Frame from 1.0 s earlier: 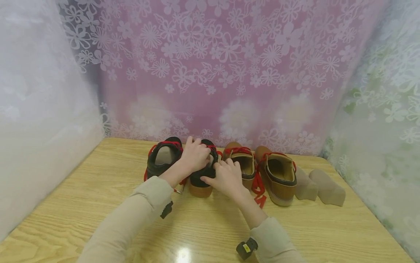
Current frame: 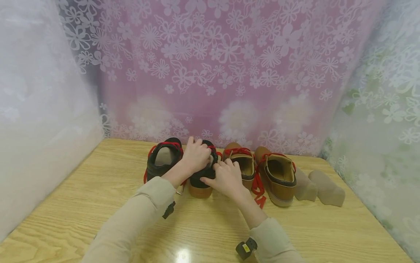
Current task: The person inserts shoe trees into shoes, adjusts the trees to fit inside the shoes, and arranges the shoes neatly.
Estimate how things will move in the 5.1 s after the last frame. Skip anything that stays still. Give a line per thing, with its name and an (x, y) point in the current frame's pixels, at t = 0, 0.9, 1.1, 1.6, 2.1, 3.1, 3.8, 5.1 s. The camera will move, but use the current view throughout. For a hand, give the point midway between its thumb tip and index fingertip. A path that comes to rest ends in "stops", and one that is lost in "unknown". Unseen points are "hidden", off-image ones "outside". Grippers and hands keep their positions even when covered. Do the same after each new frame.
left hand: (212, 158) (212, 156) (212, 156) (212, 156) (212, 158) (240, 182) (244, 187) (241, 184)
right hand: (213, 177) (213, 177) (213, 177) (214, 174) (225, 176) (285, 176) (315, 171) (307, 187)

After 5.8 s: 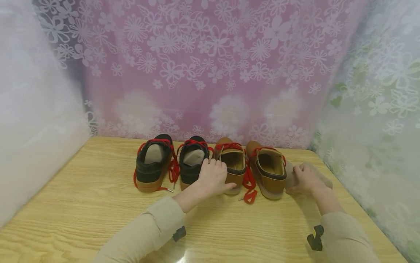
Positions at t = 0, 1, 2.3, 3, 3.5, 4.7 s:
beige cardboard shoe tree: (292, 176) (292, 176) (296, 169) (307, 159) (295, 152) (250, 166)
right hand: (294, 183) (295, 183) (302, 174) (315, 164) (306, 159) (262, 168)

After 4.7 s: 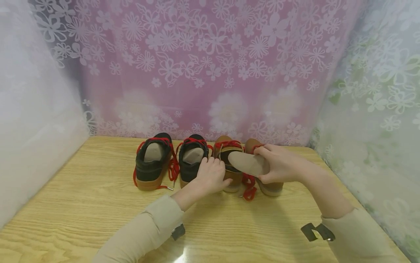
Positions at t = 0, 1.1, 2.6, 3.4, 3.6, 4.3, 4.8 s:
beige cardboard shoe tree: (249, 164) (237, 159) (232, 155) stops
right hand: (261, 166) (249, 159) (240, 154) (236, 152) (236, 149) stops

